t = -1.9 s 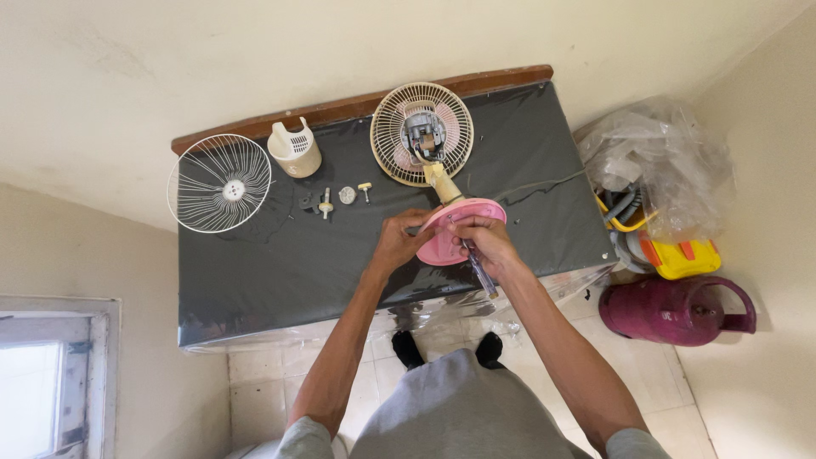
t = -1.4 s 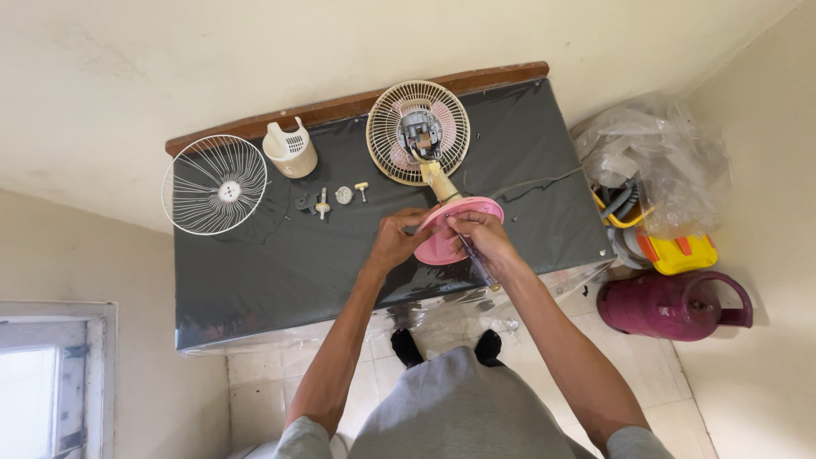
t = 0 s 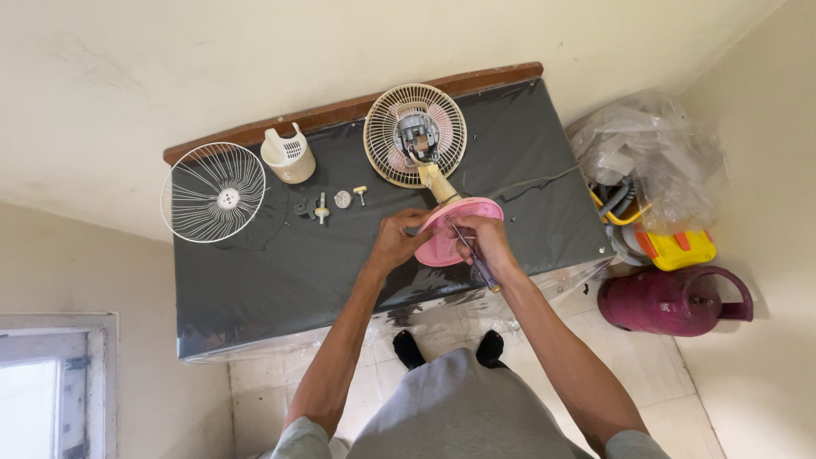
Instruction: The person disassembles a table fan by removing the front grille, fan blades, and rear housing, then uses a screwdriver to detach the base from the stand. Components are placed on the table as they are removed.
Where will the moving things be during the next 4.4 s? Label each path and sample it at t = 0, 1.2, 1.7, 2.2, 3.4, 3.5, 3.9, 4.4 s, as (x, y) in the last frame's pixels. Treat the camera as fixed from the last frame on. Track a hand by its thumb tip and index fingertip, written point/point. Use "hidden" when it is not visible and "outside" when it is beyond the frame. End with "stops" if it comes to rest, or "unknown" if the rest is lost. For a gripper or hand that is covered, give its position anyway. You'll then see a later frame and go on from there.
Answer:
blue-handled screwdriver: (478, 261) (476, 262) (476, 269) (477, 271) (466, 236) stops
right hand: (461, 218)/(449, 225) (459, 224)/(450, 221) (451, 233)/(451, 222) (450, 228)/(448, 224) (455, 231)/(453, 217) (452, 230)/(454, 218) (448, 220)/(456, 220) (446, 223)/(455, 223)

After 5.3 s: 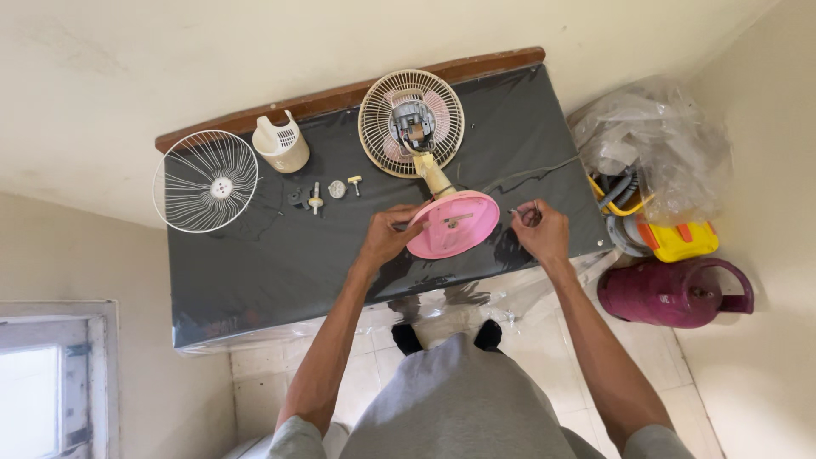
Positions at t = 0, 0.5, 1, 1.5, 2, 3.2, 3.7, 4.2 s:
pink round fan base: (453, 224) (455, 223) (455, 224) (460, 221) (461, 230) (427, 222) (376, 214) (303, 237)
blue-handled screwdriver: (530, 218) (526, 215) (526, 201) (526, 207) (527, 192) stops
small metal screw: (511, 212) (510, 213) hidden hidden hidden (510, 182) stops
left hand: (426, 225)/(429, 205) (426, 225)/(427, 206) (426, 226)/(428, 210) (429, 228)/(426, 210) (427, 229)/(424, 222) (377, 254)/(377, 212) (348, 231)/(333, 196) (292, 251)/(269, 225)
right hand: (512, 214)/(520, 210) (512, 218)/(519, 213) (530, 201)/(529, 186) (523, 203)/(521, 190) (498, 213)/(497, 202) (465, 210)/(458, 184) (411, 237)/(396, 176) (346, 276)/(324, 200)

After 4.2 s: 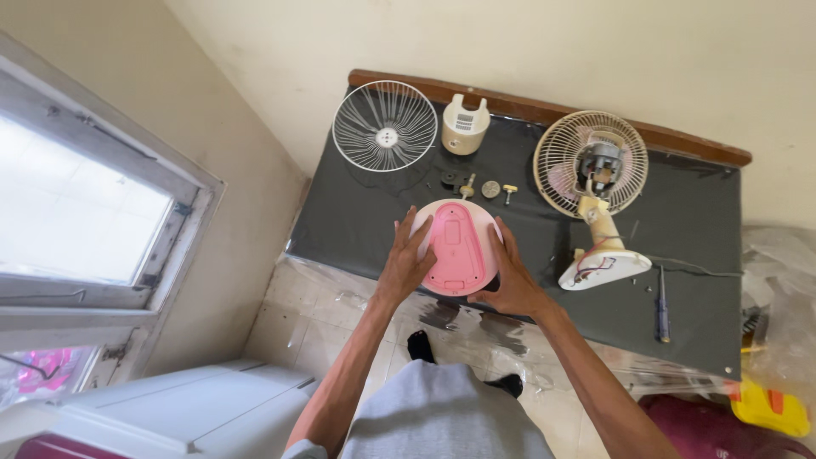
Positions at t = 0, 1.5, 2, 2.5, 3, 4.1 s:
pink round fan base: (454, 247) (375, 214) (366, 210) (360, 212) stops
left hand: (433, 251)/(429, 218) (349, 209)/(346, 193) (339, 203)/(340, 185) (358, 212)/(357, 195) (468, 258)/(477, 248) (500, 287)/(508, 278)
right hand: (467, 302)/(491, 225) (378, 246)/(380, 200) (368, 240)/(371, 196) (413, 247)/(420, 210) (510, 287)/(529, 262) (573, 353)/(563, 328)

